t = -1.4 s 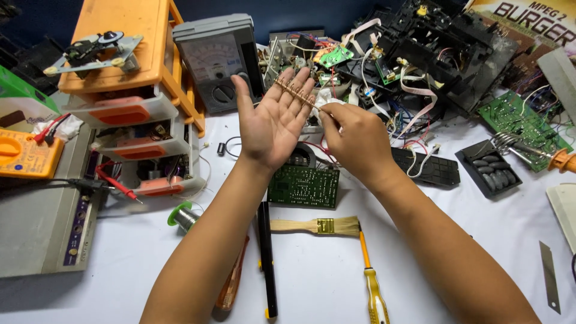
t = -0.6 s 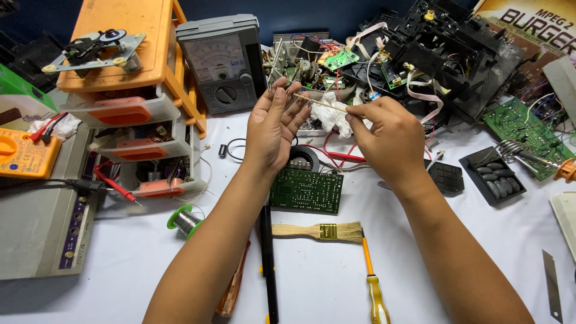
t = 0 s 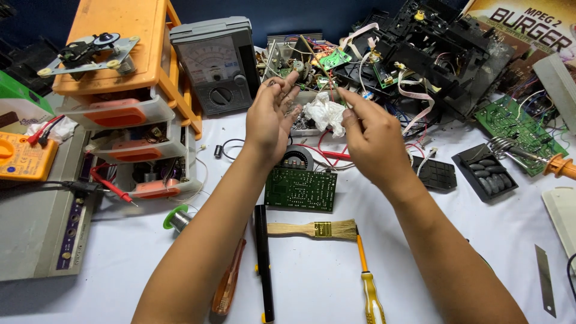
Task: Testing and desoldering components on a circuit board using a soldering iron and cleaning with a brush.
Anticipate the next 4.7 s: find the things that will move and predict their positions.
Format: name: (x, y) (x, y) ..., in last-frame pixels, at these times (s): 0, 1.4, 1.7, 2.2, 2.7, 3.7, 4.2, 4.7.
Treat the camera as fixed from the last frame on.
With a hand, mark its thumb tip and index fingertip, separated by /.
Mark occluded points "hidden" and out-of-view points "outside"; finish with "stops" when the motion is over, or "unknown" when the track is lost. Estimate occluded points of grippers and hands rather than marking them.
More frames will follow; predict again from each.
thin bamboo stick: (332, 84) (363, 164) stops
metal coil spring: hidden hidden hidden hidden hidden (369, 153) (369, 153) (360, 140)
left hand: (276, 87)/(286, 82) (315, 80)/(318, 60) (290, 63)/(301, 56) (255, 40)/(286, 34) (246, 28)/(267, 34) (264, 33)/(282, 51) (306, 110)/(310, 78) (295, 142)/(299, 118)
right hand: (350, 109)/(337, 86) (315, 105)/(307, 57) (316, 105)/(310, 73) (267, 109)/(276, 58) (268, 72)/(271, 37) (332, 59)/(330, 30) (385, 139)/(373, 112) (355, 158)/(353, 145)

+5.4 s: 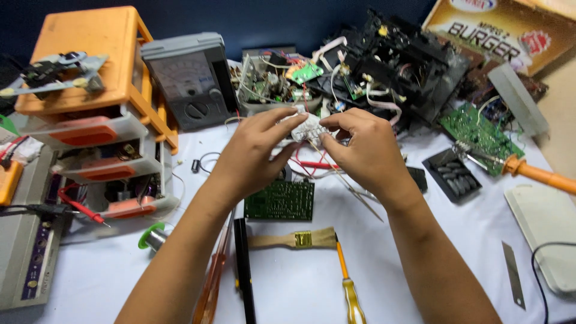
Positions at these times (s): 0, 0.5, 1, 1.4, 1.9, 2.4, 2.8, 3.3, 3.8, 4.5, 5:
metal coil spring: (322, 133) (282, 106) (288, 107) (285, 100) (282, 106) (284, 104) (284, 102) (282, 100) (283, 102) (291, 101) (304, 107)
left hand: (298, 145)/(309, 115) (281, 112)/(288, 96) (282, 114)/(289, 103) (269, 109)/(272, 97) (275, 111)/(269, 88) (271, 110)/(270, 86) (269, 108)/(272, 92) (267, 106)/(264, 90) (266, 118)/(262, 78) (275, 124)/(259, 65) (270, 113)/(268, 89)
right hand: (322, 134)/(320, 124) (301, 113)/(292, 93) (300, 109)/(293, 97) (310, 93)/(310, 74) (286, 121)/(307, 56) (299, 108)/(296, 94) (306, 103)/(299, 89) (311, 102)/(306, 90) (311, 101)/(307, 91) (308, 106)/(304, 98) (318, 102)/(314, 93)

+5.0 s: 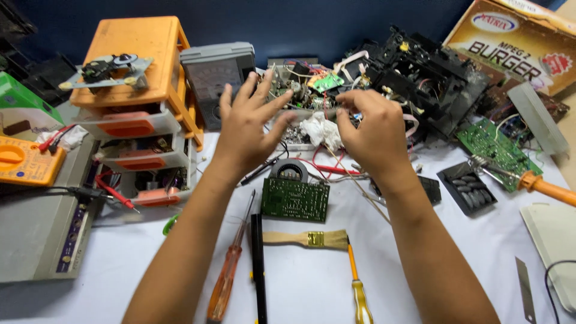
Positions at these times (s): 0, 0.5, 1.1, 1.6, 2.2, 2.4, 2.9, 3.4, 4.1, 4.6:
metal coil spring: (326, 113) (356, 164) (350, 197) (359, 181) (359, 174) (358, 175) (355, 174) (360, 178) (355, 183) (345, 184)
black desoldering pump body with yellow plunger: (258, 270) (258, 270) (258, 270) (258, 270) (258, 270) (258, 270) (258, 270) (258, 270) (258, 268) (280, 206)
left hand: (294, 117)/(293, 96) (249, 195)/(257, 167) (246, 193)/(241, 178) (243, 196)/(247, 175) (254, 198)/(256, 180) (248, 188)/(241, 183) (216, 182)/(225, 165) (222, 237)/(222, 224) (260, 258)/(264, 255) (295, 212)/(306, 188)
right hand: (339, 110)/(336, 101) (366, 161)/(359, 153) (344, 202)/(337, 185) (360, 181)/(359, 158) (347, 183)/(359, 153) (347, 182)/(359, 152) (353, 179)/(361, 152) (357, 179)/(379, 147) (363, 180)/(375, 157) (363, 185)/(383, 161)

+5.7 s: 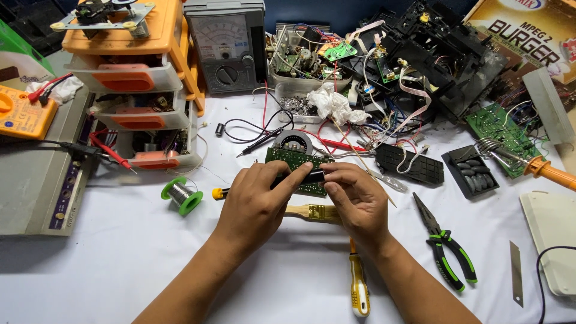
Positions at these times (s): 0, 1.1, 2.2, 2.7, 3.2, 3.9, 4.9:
thin bamboo stick: (364, 165) (364, 165) hidden (387, 105) (384, 107) (360, 137) (405, 50)
black desoldering pump body with yellow plunger: (275, 184) (234, 142) (260, 145) hidden hidden hidden hidden
small black pump nozzle: hidden hidden hidden (308, 89) (297, 83) (299, 84) (298, 89)
left hand: (287, 184)/(308, 164) (238, 161)/(238, 134) (310, 87)/(315, 85) (300, 90)/(303, 84) (288, 85)/(292, 81) (293, 85)/(295, 82) (288, 87)/(295, 87)
right hand: (330, 184)/(327, 179) (361, 142)/(360, 135) (370, 166)/(369, 162) (381, 141)/(377, 133) (359, 141)/(358, 134) (359, 156)/(357, 147) (329, 71)/(322, 69)

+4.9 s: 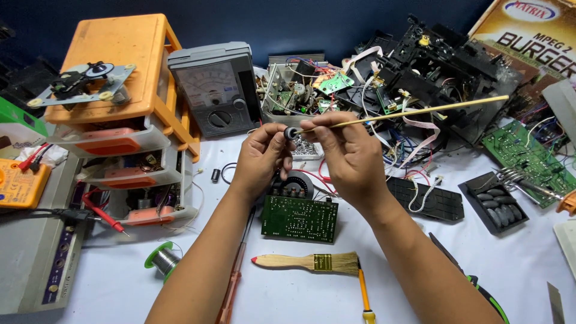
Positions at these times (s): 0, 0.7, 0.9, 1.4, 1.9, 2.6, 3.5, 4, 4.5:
thin bamboo stick: (402, 113) (388, 147) (385, 142) (371, 165) (381, 155) (364, 158) (378, 149) (367, 164) (363, 155)
left hand: (281, 133)/(288, 131) (276, 134)/(286, 134) (276, 133)/(287, 135) (275, 131)/(283, 147) (284, 138)/(288, 136) (282, 139)/(287, 128) stops
right hand: (319, 127)/(311, 124) (308, 141)/(300, 140) (307, 143)/(299, 144) (302, 145)/(294, 147) (308, 143)/(298, 143) (309, 145)/(296, 147) (307, 143)/(297, 143) stops

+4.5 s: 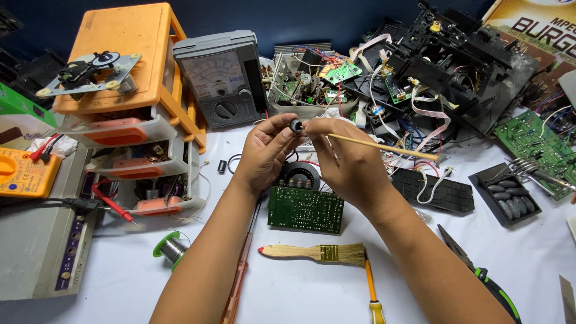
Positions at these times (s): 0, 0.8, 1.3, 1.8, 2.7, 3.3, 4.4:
thin bamboo stick: (372, 144) (379, 136) (368, 155) (362, 175) (381, 148) (375, 151) (373, 213)
small black pump nozzle: (296, 126) (295, 126) (292, 126) (291, 126) (292, 127) (292, 127) (291, 115)
left hand: (291, 129)/(295, 116) (287, 128)/(292, 116) (285, 129)/(291, 117) (282, 128)/(293, 118) (282, 127)/(294, 119) (284, 127)/(294, 118) (286, 120)/(283, 112)
right hand: (312, 130)/(302, 132) (310, 132)/(300, 134) (310, 132)/(300, 136) (306, 134)/(296, 140) (310, 132)/(302, 136) (307, 134)/(301, 138) (394, 252)/(383, 219)

